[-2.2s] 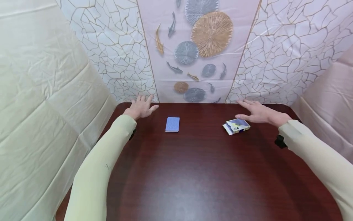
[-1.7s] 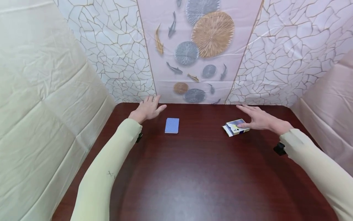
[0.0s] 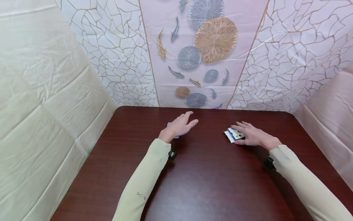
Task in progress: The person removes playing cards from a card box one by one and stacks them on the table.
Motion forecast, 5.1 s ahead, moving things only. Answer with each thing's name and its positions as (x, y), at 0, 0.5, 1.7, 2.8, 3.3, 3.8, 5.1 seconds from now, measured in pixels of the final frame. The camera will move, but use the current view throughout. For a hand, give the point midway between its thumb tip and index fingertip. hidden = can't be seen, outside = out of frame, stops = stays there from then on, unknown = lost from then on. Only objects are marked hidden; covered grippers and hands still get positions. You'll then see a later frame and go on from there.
playing card box: (236, 134) (234, 132) (230, 129) (220, 124) (215, 123) (213, 125) (210, 128)
left hand: (198, 116) (209, 121) (223, 127) (214, 122) (211, 123) (209, 125) (206, 132)
right hand: (236, 133) (233, 132) (229, 130) (220, 126) (214, 125) (212, 128) (209, 131)

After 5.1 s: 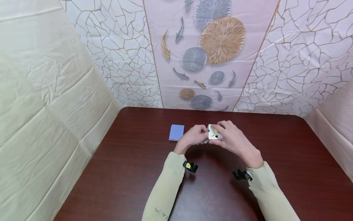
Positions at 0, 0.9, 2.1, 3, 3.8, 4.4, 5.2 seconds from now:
blue-backed playing card: hidden (209, 127) (207, 127) (205, 125) (199, 125) (193, 124) (185, 124)
left hand: (211, 135) (212, 132) (205, 128) (199, 124) (194, 118) (189, 116) (183, 115)

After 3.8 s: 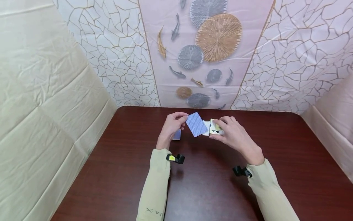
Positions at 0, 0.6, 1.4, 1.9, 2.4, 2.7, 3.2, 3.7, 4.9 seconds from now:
blue-backed playing card: (196, 124) (191, 123) (182, 123) (180, 125) (177, 128) (176, 129) stops
left hand: (191, 116) (187, 115) (180, 114) (178, 116) (176, 119) (175, 119) stops

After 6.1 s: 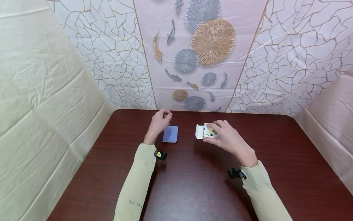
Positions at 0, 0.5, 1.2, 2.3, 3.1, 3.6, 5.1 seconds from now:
left hand: (175, 114) (183, 113) (195, 117) (205, 127) (206, 130) (206, 130) (202, 128)

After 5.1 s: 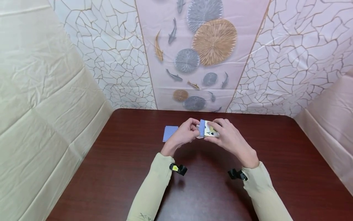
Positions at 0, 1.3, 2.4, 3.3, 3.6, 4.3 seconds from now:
blue-backed playing card: (202, 128) (200, 125) (195, 122) (182, 119) (180, 120) (176, 125)
left hand: (203, 128) (196, 126) (188, 120) (176, 116) stops

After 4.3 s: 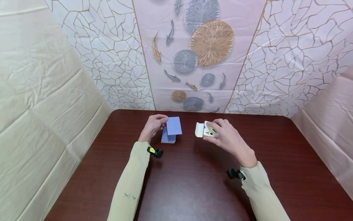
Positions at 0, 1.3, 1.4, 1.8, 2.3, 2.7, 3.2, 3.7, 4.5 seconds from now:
blue-backed playing card: (174, 126) (169, 133) stops
left hand: (172, 118) (170, 125) (169, 125) (169, 125) (168, 126) (169, 127) (167, 126) (167, 121) (181, 118)

